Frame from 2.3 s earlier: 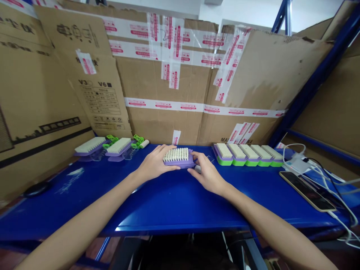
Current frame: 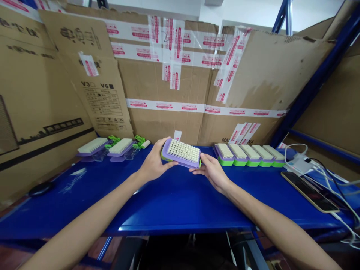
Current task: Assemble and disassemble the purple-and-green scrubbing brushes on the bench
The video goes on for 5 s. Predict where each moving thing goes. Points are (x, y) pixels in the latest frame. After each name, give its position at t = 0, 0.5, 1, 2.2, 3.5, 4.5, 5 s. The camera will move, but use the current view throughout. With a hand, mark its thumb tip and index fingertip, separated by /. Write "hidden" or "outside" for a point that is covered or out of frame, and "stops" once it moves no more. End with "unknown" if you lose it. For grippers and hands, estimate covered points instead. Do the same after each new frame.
right hand: (199, 152)/(194, 157) (197, 153)/(196, 158) (196, 155)/(198, 156) (196, 155)/(200, 163) (192, 159)/(190, 162) (193, 159)/(193, 162) (190, 162)/(190, 164)

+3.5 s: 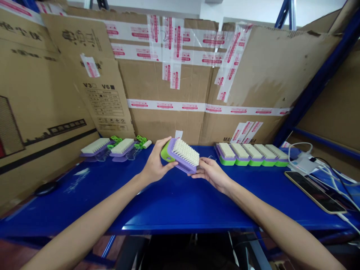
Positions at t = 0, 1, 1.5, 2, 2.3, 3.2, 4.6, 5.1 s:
left hand: (178, 162)/(170, 138) (175, 158)/(168, 137) (173, 159)/(167, 136) (172, 157)/(164, 137) (171, 157)/(164, 138) (172, 157)/(164, 138) (175, 162)/(165, 138) (179, 163)/(169, 138)

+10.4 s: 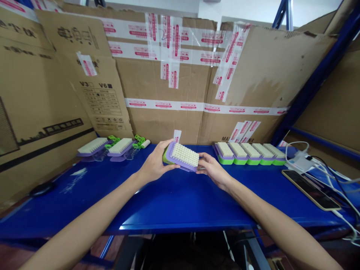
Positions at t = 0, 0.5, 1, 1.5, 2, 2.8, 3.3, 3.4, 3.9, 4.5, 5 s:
purple-and-green scrubbing brush: (182, 156) (181, 156) (181, 156) (180, 153) (178, 150) (173, 144) (175, 146) (176, 147) (177, 148) (177, 148) (173, 150)
small green pusher plate with metal spring: hidden hidden (197, 170) (198, 172) (199, 180) stops
left hand: (179, 167)/(173, 140) (180, 168)/(174, 140) (179, 167)/(173, 139) (178, 163)/(169, 137) (176, 159)/(165, 135) (171, 151)/(158, 132) (173, 152)/(161, 133) (174, 154)/(163, 134) (173, 155)/(164, 134) (173, 155)/(164, 135) (171, 153)/(161, 134)
right hand: (194, 162)/(194, 157) (194, 162)/(193, 158) (195, 162)/(192, 157) (194, 161)/(194, 154) (193, 161)/(193, 155) (191, 170)/(192, 164) (192, 166)/(192, 164) (193, 165)/(192, 163) (191, 162)/(192, 158) (193, 160)/(195, 161) (190, 165)/(192, 170)

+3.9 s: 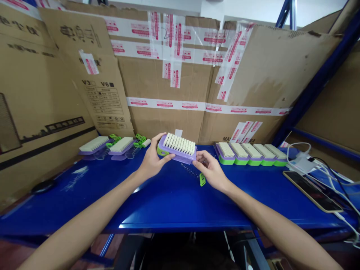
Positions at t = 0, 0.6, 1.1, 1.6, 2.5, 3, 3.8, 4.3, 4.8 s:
purple-and-green scrubbing brush: (178, 148) (178, 148) (174, 150) (174, 150) (180, 150) (180, 153) stops
left hand: (174, 154)/(165, 134) (174, 155)/(165, 134) (172, 152)/(162, 133) (175, 157)/(158, 133) (179, 160)/(171, 141) (181, 167)/(177, 143) (174, 162)/(177, 144) (170, 159)/(176, 143) (170, 157)/(176, 143)
right hand: (192, 161)/(193, 158) (194, 160)/(196, 160) (191, 165)/(193, 170) (192, 163)/(194, 166) (199, 154)/(200, 155) (198, 159)/(200, 152) (198, 160)/(198, 153) (198, 160)/(197, 156) (197, 160)/(198, 152)

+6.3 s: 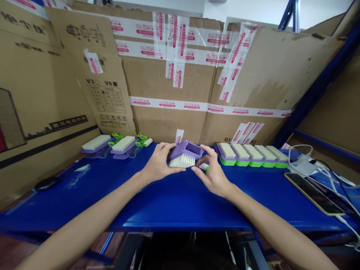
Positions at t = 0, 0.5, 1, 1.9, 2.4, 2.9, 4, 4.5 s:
purple-and-green scrubbing brush: (184, 154) (174, 144) (176, 146) (177, 150) (186, 155) (188, 160) stops
left hand: (184, 171)/(176, 146) (174, 150)/(171, 142) (169, 143)/(181, 146) (177, 152)/(183, 146) (175, 150)/(183, 149) (179, 154)/(183, 149) stops
right hand: (193, 168)/(200, 146) (193, 170)/(191, 156) (189, 175)/(183, 159) (189, 175)/(191, 148) (190, 174)/(197, 147) (189, 175)/(198, 147) (186, 178)/(193, 150) (189, 174)/(193, 149)

